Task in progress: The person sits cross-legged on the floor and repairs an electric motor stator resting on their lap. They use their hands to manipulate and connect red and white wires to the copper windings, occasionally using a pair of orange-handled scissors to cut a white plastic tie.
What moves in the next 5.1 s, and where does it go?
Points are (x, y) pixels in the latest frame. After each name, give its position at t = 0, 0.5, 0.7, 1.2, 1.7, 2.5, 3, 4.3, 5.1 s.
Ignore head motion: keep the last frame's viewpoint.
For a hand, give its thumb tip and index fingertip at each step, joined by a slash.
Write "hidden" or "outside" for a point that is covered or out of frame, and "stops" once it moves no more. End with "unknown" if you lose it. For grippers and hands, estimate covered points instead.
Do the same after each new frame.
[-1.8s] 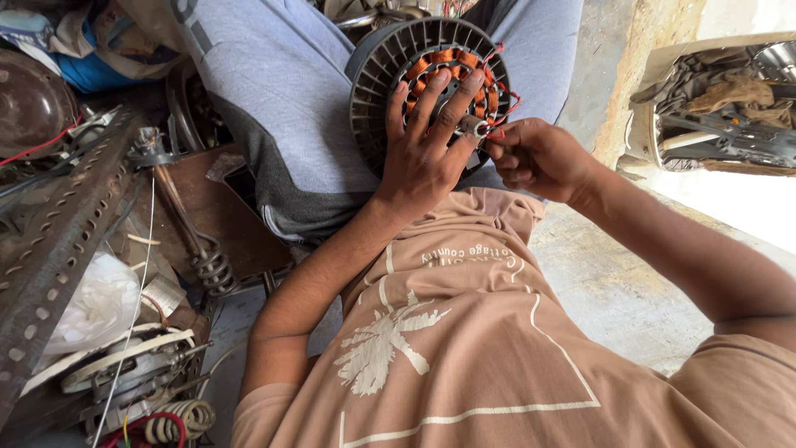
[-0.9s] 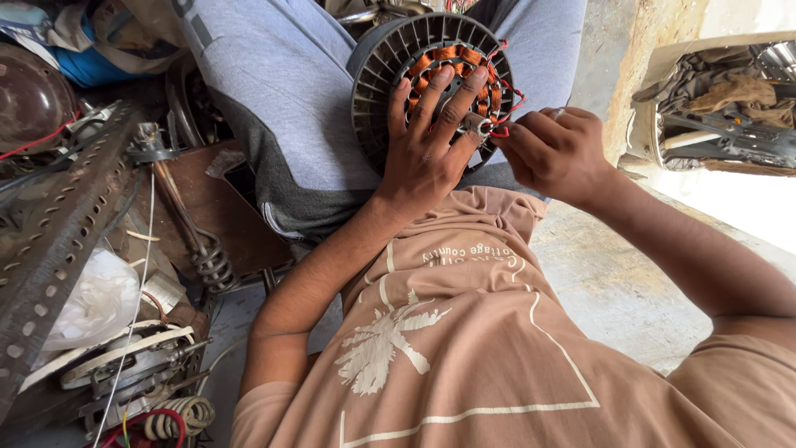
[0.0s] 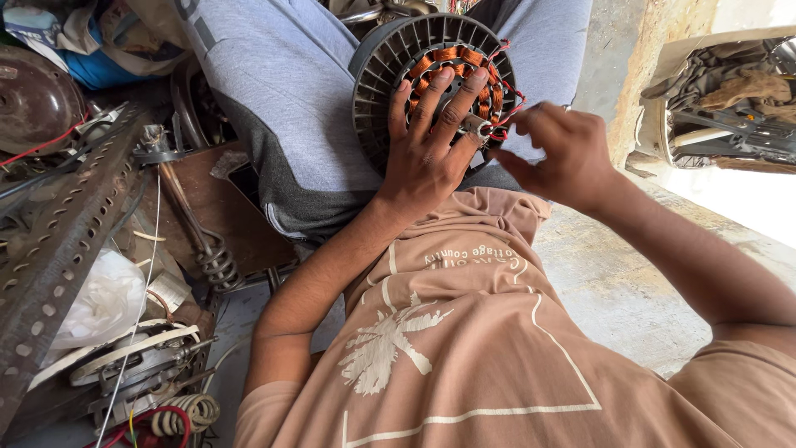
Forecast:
round motor stator with copper windings: (434, 96) (433, 97) (434, 94) (435, 95) (435, 96) (437, 100) (438, 98) (450, 93) (454, 94)
left hand: (474, 133)/(470, 137) (472, 133)/(467, 136) (475, 135)/(471, 136) (477, 133)/(473, 134) (480, 135)/(472, 138) (478, 136)/(471, 139) (480, 137)/(470, 142) (488, 131)/(489, 126) (494, 129)/(483, 129)
right hand: (502, 143)/(511, 134) (500, 139)/(509, 150) (506, 141)/(523, 145) (503, 141)/(520, 141) (511, 131)/(507, 133) (501, 141)/(502, 152) (506, 139)/(512, 155) (505, 139)/(510, 124) (505, 136)/(505, 135)

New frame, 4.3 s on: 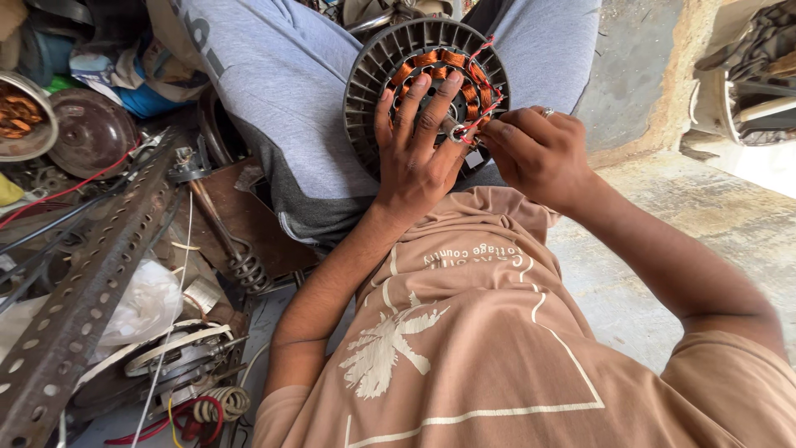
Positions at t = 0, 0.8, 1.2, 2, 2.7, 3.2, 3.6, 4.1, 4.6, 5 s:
round motor stator with copper windings: (428, 100) (432, 101) (432, 100) (439, 99) (448, 100) (448, 102) (452, 98) stops
right hand: (486, 140)/(488, 125) (488, 137)/(490, 135) (501, 143)/(508, 128) (486, 135)/(490, 128) (496, 136)/(498, 126) (493, 133)/(496, 125) (498, 133)/(501, 123) (492, 132)/(503, 124) (492, 136)/(499, 125) (497, 136)/(500, 130)

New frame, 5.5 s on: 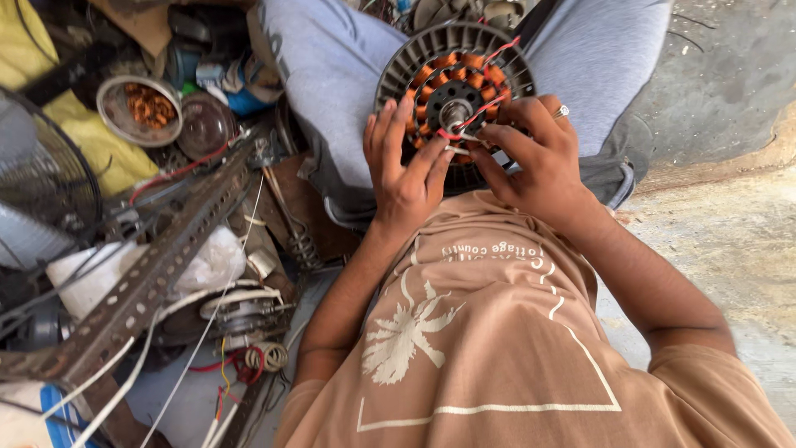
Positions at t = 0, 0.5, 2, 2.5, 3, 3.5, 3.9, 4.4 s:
left hand: (451, 151)/(448, 135) (448, 145)/(450, 133) (439, 142)/(441, 135) (435, 144)/(433, 136) (455, 145)/(459, 138) (452, 142)/(454, 136) (452, 142)/(455, 138) (434, 147)/(428, 139)
right hand: (478, 148)/(480, 128) (461, 151)/(465, 134) (459, 153)/(464, 139) (464, 156)/(467, 135) (470, 153)/(471, 135) (473, 151)/(468, 136) stops

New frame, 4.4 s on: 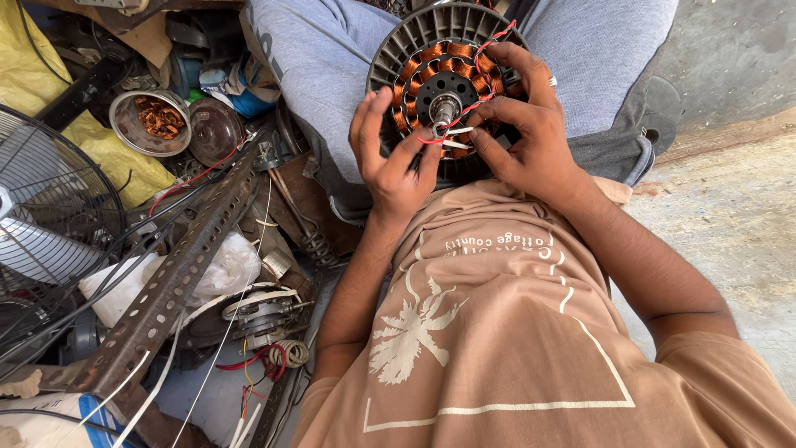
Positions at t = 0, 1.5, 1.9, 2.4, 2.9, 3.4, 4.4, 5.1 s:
left hand: (437, 138)/(430, 130) (450, 129)/(458, 120) (454, 123)/(457, 117) (455, 124)/(462, 116) (450, 126)/(459, 122) (444, 129)/(438, 121) (432, 126)/(426, 118) (430, 126)/(426, 120)
right hand: (477, 134)/(473, 123) (468, 135)/(467, 114) (476, 132)/(477, 116) (476, 132)/(483, 117) (482, 131)/(484, 117) (479, 132)/(480, 120) (449, 139)/(454, 121) (449, 140)/(450, 123)

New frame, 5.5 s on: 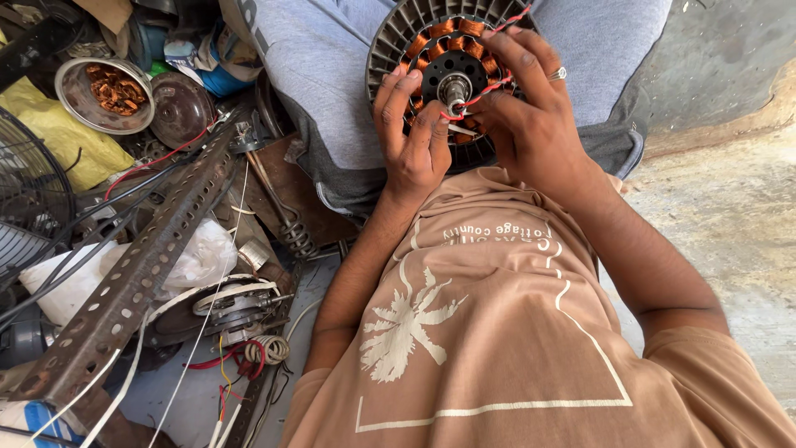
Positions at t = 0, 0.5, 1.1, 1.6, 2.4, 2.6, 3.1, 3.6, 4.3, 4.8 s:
right hand: (481, 119)/(479, 106) (465, 122)/(470, 103) (480, 121)/(476, 104) (466, 125)/(468, 107) (469, 127)/(469, 110) (470, 125)/(470, 107) (467, 132)/(470, 109) (468, 130)/(470, 114) (472, 128)/(475, 113) (460, 131)/(467, 112)

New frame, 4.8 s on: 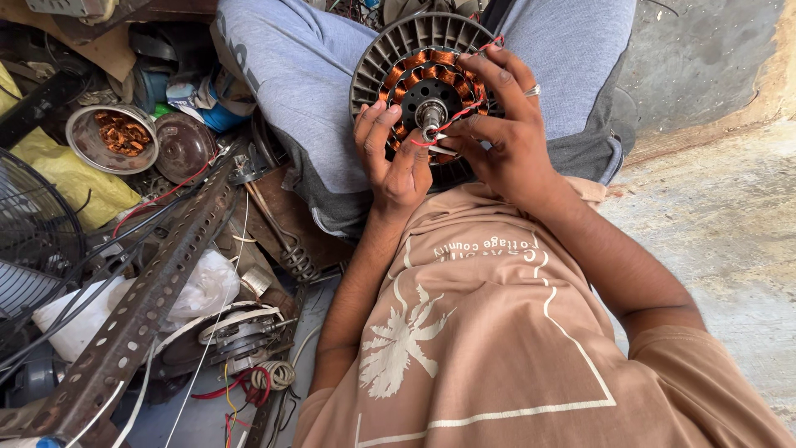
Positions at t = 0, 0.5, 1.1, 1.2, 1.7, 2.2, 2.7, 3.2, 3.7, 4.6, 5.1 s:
round motor stator with copper windings: (429, 93) (430, 91) (428, 88) (426, 88) (428, 94) (417, 105) (419, 102) (417, 104) (412, 83) (426, 102) (413, 108)
left hand: (428, 136)/(427, 125) (434, 138)/(435, 128) (435, 133)/(438, 122) (435, 131)/(437, 121) (439, 133)/(439, 124) (430, 161)/(426, 154) (439, 154)/(447, 138) (438, 164)/(443, 153) (439, 149)/(443, 141) (460, 148)/(459, 138) (460, 143)/(446, 132)
right hand: (446, 146)/(450, 129) (450, 146)/(455, 125) (465, 132)/(463, 116) (463, 129)/(462, 115) (450, 136)/(462, 120) (477, 143)/(472, 130) (453, 163)/(461, 146) unknown

